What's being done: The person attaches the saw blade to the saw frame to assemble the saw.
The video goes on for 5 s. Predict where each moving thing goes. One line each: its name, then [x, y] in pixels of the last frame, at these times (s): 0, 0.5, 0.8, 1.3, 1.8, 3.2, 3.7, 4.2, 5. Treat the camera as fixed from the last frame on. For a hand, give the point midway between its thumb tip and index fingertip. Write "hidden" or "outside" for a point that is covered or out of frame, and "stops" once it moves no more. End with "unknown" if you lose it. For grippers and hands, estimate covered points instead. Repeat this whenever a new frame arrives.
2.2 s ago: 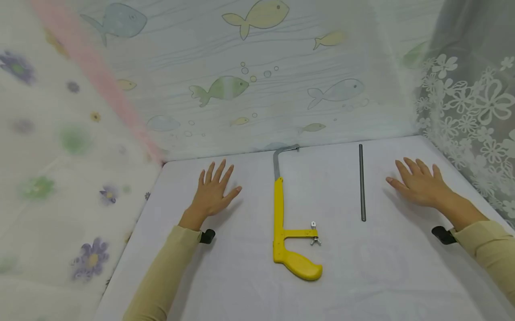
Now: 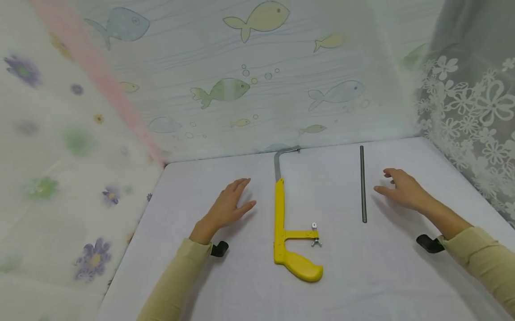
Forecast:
left hand: [250, 191] [259, 196] [263, 198] [272, 205] [280, 212] [297, 231] [299, 233] [304, 236] [304, 237]
right hand: [377, 179] [372, 180] [371, 181] [369, 184] [365, 188] stops

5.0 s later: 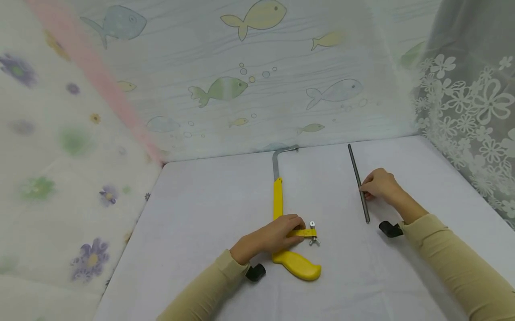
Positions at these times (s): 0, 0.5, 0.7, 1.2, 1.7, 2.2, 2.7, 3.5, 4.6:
dark metal saw blade: [359, 184] [358, 183] [352, 183] [337, 185] [331, 186] [326, 185] [321, 182] [317, 182] [316, 182]
right hand: [359, 189] [358, 188] [353, 188] [337, 190] [331, 191] [326, 189] [321, 187] [317, 186] [317, 188]

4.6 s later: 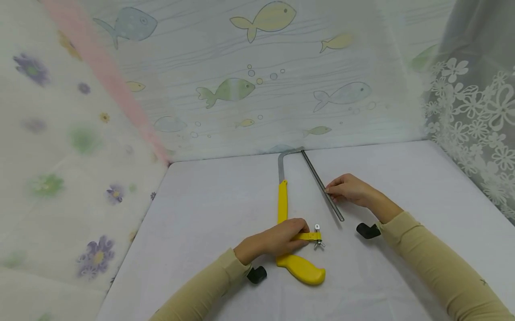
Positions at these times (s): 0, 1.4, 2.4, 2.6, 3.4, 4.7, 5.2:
dark metal saw blade: [323, 185] [311, 188] stops
right hand: [323, 192] [312, 196] [310, 196] [310, 196] [310, 197] [323, 221] [326, 245]

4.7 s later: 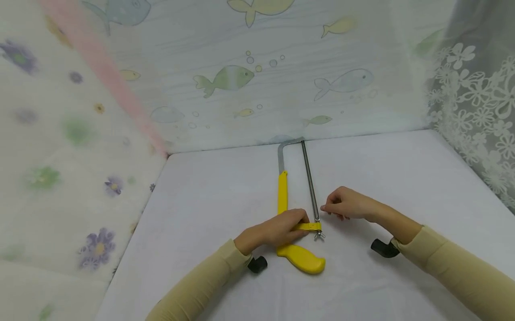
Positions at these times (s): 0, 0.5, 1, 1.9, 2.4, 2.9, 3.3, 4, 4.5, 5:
right hand: [323, 213] [327, 237] [324, 240] stops

